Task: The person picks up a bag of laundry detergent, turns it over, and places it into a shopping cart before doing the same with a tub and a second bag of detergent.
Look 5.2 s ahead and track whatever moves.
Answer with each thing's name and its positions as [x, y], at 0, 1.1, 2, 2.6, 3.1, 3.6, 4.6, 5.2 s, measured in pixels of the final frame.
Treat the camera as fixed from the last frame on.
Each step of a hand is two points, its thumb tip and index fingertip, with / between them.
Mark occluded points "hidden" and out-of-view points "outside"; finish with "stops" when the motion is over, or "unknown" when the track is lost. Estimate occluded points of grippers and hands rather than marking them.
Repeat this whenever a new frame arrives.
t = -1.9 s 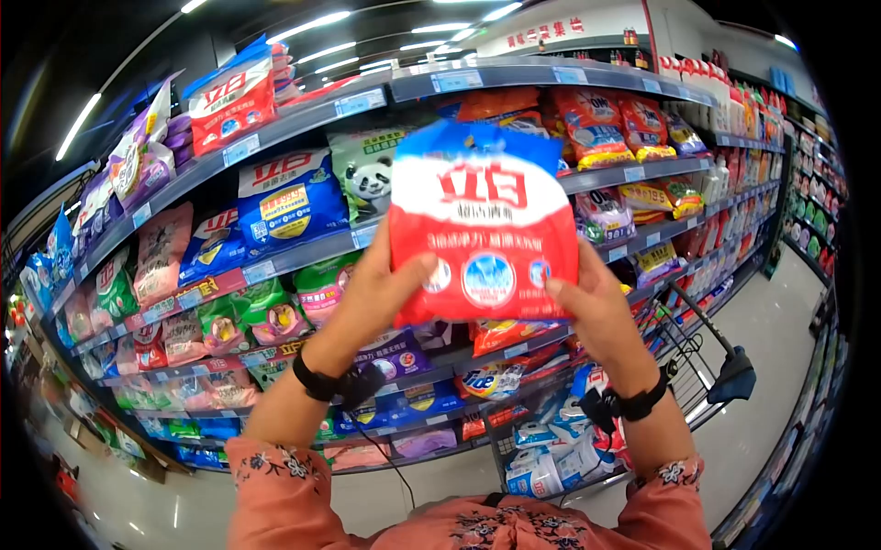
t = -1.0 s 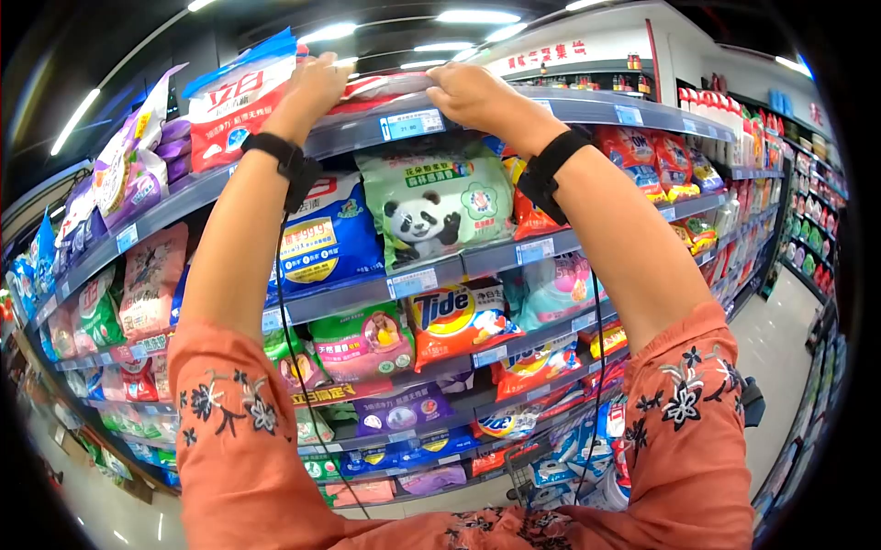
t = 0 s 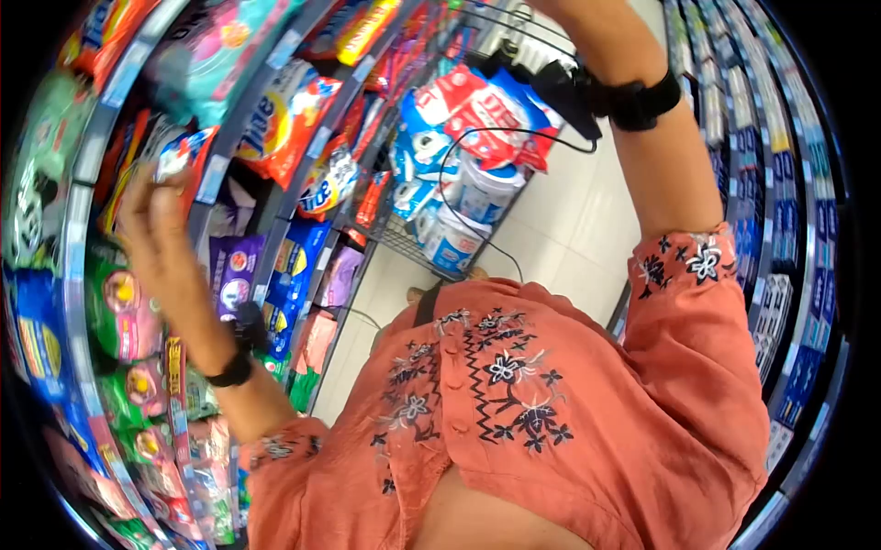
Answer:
red, white and blue detergent bag: [491, 121] [496, 120] [443, 152] [390, 155] [379, 160] [376, 181] [405, 132] [399, 157]

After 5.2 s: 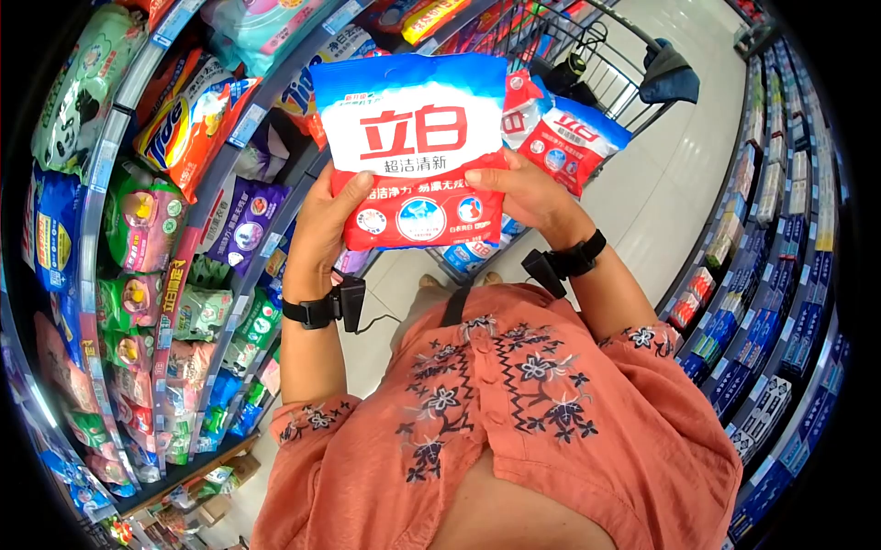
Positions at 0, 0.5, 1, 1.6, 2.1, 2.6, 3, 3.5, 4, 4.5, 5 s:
red, white and blue detergent bag: [416, 148] [396, 150] [384, 149] [372, 149] [375, 155] [368, 156] [313, 195] [295, 209] [189, 229] hidden hidden
left hand: [369, 171]/[368, 153] [343, 164]/[344, 149] [331, 177]/[331, 156] [352, 207]/[320, 160] [294, 188]/[312, 158] [301, 194]/[324, 165] [314, 212]/[370, 180] [290, 235]/[351, 200] [208, 247]/[242, 201] unknown
right hand: [469, 174]/[451, 142] [464, 171]/[445, 144] [458, 192]/[438, 148] [457, 180]/[436, 135] [461, 179]/[439, 142] [429, 191]/[413, 146] [338, 367]/[308, 339] [340, 336]/[323, 319] [297, 349]/[255, 325] unknown

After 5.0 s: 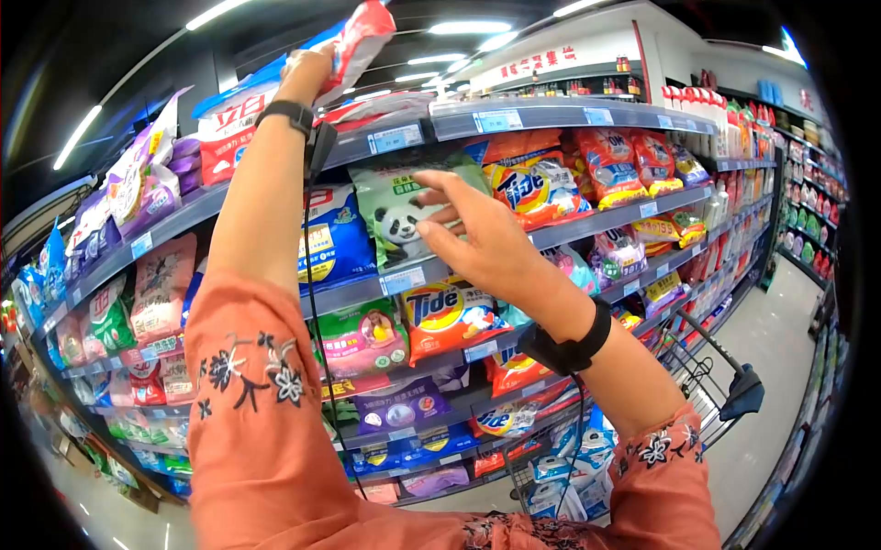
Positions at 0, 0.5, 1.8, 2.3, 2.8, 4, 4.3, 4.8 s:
red, white and blue detergent bag: [351, 48] [392, 89] hidden hidden hidden hidden hidden hidden
red, white and blue detergent bag: [662, 452] [662, 452] [662, 452] [661, 453] [661, 449] [599, 424] [594, 420] [576, 379]
left hand: [343, 54]/[325, 57] [379, 77]/[360, 87] [599, 455]/[589, 441] [594, 469]/[582, 458] [600, 472]/[589, 461] [590, 424]/[583, 420] [579, 438]/[567, 420] [576, 410]/[548, 367]
right hand: [427, 230]/[424, 180] [430, 278]/[425, 246] [686, 462]/[682, 472] [692, 446]/[692, 453] [683, 431]/[681, 427] [638, 431]/[625, 418] [634, 425]/[622, 419] [615, 413]/[604, 393]

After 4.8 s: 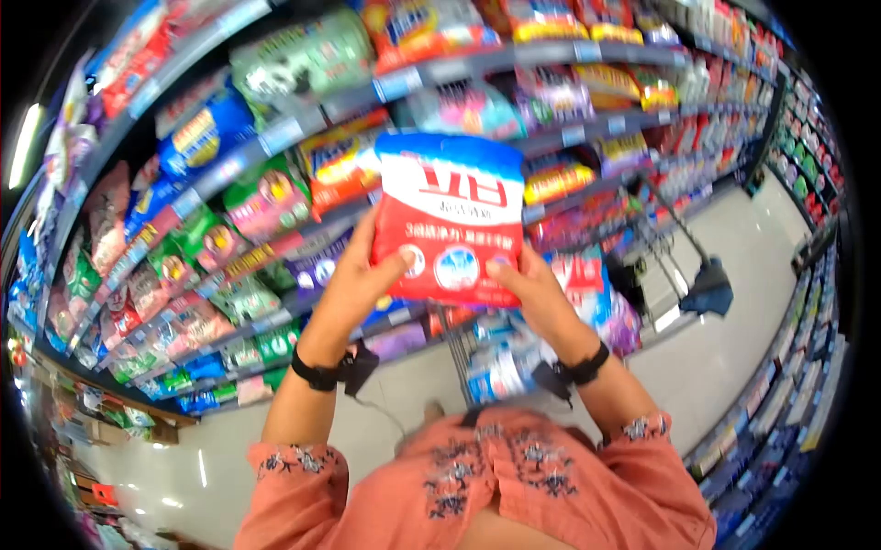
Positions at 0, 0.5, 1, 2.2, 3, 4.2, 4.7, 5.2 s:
red, white and blue detergent bag: [449, 219] outside outside outside hidden hidden hidden hidden
red, white and blue detergent bag: [575, 271] [575, 271] [575, 271] [575, 271] [575, 271] [569, 273] [586, 246] [535, 287]
left hand: [414, 252]/[393, 202] [210, 28]/outside outside outside [326, 181]/[329, 150] [448, 356]/[440, 345] [467, 317]/[464, 308] [489, 246]/[526, 247]
right hand: [491, 264]/[486, 238] outside outside outside [441, 3]/[451, 6] [597, 280]/[596, 283] [602, 228]/[604, 231] [603, 182]/[604, 188]

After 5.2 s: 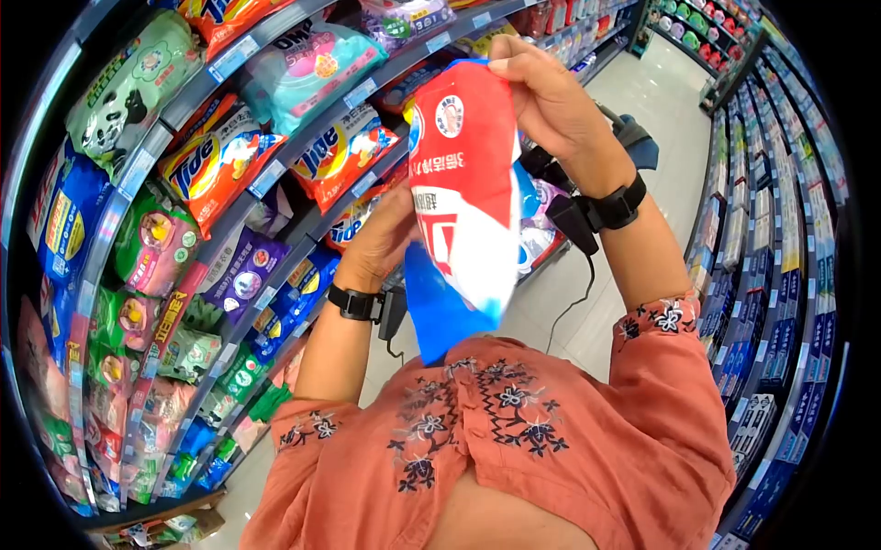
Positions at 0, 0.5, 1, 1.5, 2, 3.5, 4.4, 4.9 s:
red, white and blue detergent bag: [463, 203] [351, 195] [263, 205] [275, 227] [254, 206] [178, 209] hidden hidden
left hand: [393, 181]/[434, 166] [274, 217]/[294, 196] [194, 275]/[219, 228] [240, 305]/[267, 259] [212, 284]/[242, 247] [146, 258]/[168, 220] unknown
right hand: [503, 62]/[505, 68] [451, 119]/[397, 135] [301, 190]/[298, 176] [234, 182]/[250, 160] [307, 164]/[301, 155] [217, 251]/[226, 178] unknown

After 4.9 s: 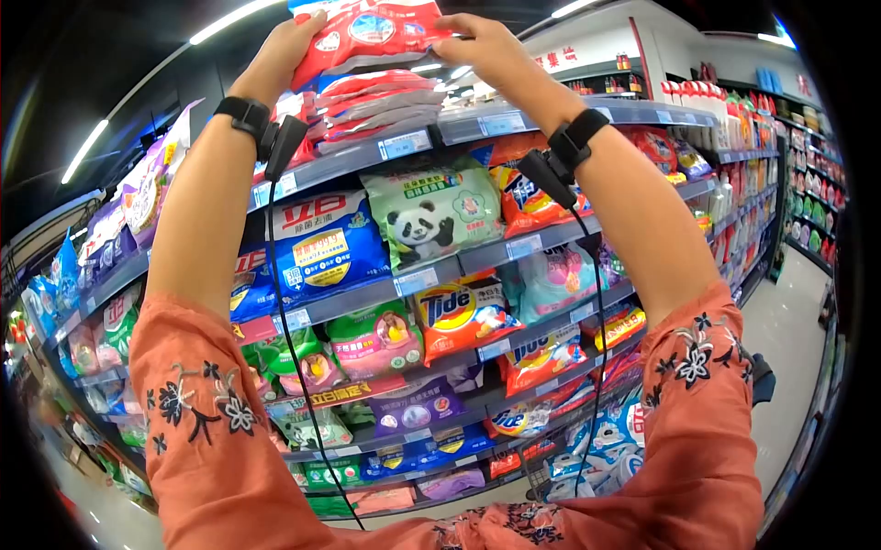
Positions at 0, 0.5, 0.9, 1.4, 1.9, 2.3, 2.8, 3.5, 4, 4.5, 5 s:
red, white and blue detergent bag: [369, 30] [366, 67] [371, 70] [378, 74] [384, 76] [390, 75] [390, 79] [388, 80] [381, 82] stops
left hand: [324, 12]/[330, 30] [338, 54]/[317, 49] [377, 79]/[361, 67] [370, 81]/[358, 71] [386, 104]/[371, 65] [388, 123]/[393, 75] [397, 122]/[394, 82] [368, 99]/[370, 86] [344, 99]/[355, 87] [349, 85]/[344, 95] [342, 115]/[348, 93]
right hand: [436, 48]/[434, 26] [409, 71]/[408, 68] [413, 77]/[409, 65] [402, 89]/[410, 67] [412, 107]/[418, 70] [423, 110]/[425, 74] [424, 105]/[431, 82] [427, 106]/[436, 87] [427, 105]/[435, 86] [427, 107]/[428, 99] [429, 104]/[429, 99]

